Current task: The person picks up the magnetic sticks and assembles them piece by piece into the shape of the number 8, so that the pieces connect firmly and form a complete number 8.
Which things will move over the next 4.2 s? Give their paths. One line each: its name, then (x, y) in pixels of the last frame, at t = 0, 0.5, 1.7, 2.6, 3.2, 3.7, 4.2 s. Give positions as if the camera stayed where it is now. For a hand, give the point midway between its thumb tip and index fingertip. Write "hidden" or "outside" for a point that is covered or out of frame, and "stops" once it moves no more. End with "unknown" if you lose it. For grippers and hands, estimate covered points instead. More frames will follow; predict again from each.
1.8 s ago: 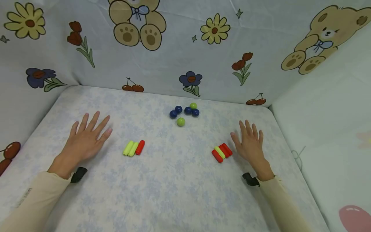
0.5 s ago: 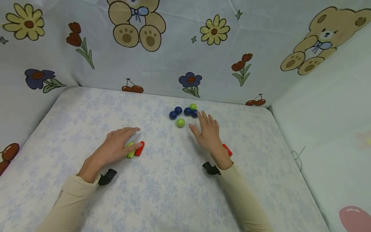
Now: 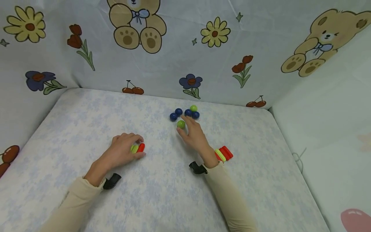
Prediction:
green magnetic ball: (181, 124) (181, 125) (187, 139) (186, 143) stops
red magnetic stick: (141, 148) (141, 149) (145, 147) (159, 142) (171, 142) (174, 142) (174, 143)
left hand: (145, 149) (145, 150) (149, 146) (164, 143) (176, 143) (179, 143) (179, 144)
right hand: (182, 122) (181, 125) (187, 138) (184, 145) stops

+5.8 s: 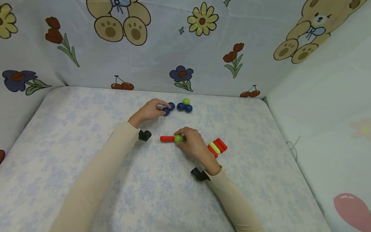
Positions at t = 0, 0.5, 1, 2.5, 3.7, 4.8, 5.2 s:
blue magnetic ball: (166, 111) (162, 113) (155, 121) (156, 138) stops
left hand: (169, 111) (167, 114) (160, 123) (162, 141) (159, 137) stops
right hand: (177, 140) (177, 141) (177, 141) (177, 141) (216, 136) (224, 141) (218, 137)

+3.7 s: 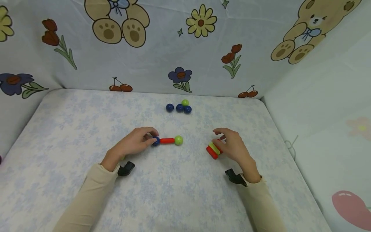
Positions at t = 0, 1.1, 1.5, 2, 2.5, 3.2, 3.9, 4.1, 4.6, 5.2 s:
red magnetic stick: hidden (220, 141) (217, 139) (199, 141) (183, 147) (160, 153) (157, 151) stops
right hand: (216, 136) (223, 141) (218, 138) (199, 142) (182, 147) (162, 152) (159, 152) (159, 151) (170, 139) (187, 111)

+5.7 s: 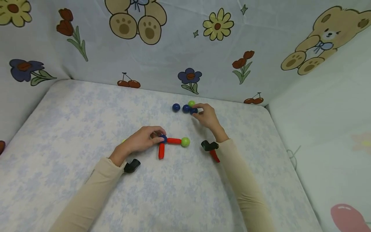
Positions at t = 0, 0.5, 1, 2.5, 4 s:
blue magnetic ball: (194, 111) (196, 114) (199, 120) (172, 154) (164, 161)
right hand: (195, 111) (196, 114) (198, 121) (171, 157) (183, 156)

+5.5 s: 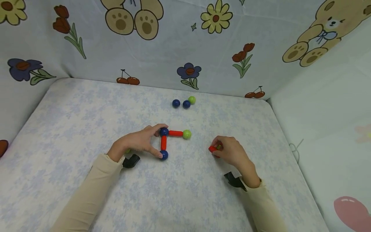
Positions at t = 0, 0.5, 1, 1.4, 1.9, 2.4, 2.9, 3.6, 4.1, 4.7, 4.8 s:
red magnetic stick: (214, 150) (207, 150) (188, 150) (178, 152) (176, 154) stops
blue magnetic ball: (186, 104) (186, 104) (186, 104) (186, 104) (186, 104) (186, 104) (186, 104) (186, 104) (186, 104) (187, 113) (188, 115)
left hand: (167, 141) (167, 139) (168, 139) (168, 139) (168, 139) (167, 140) (168, 152) (168, 155) stops
right hand: (215, 151) (206, 151) (186, 151) (177, 155) (175, 155) (173, 156) (177, 156) (187, 131) (189, 105) (187, 112) (188, 114)

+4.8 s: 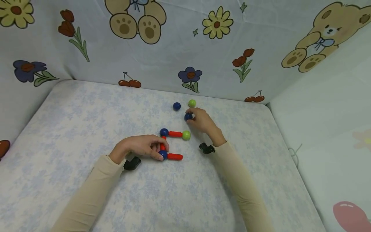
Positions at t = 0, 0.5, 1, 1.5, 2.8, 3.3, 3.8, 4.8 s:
blue magnetic ball: (188, 117) (195, 126) (192, 149) (188, 156) stops
lime green magnetic stick: (219, 150) (219, 150) (219, 150) (219, 150) (217, 149) (208, 148) (196, 140) (187, 144)
right hand: (189, 117) (195, 127) (192, 150) (188, 158) (217, 149) (207, 149) (196, 139) (189, 140)

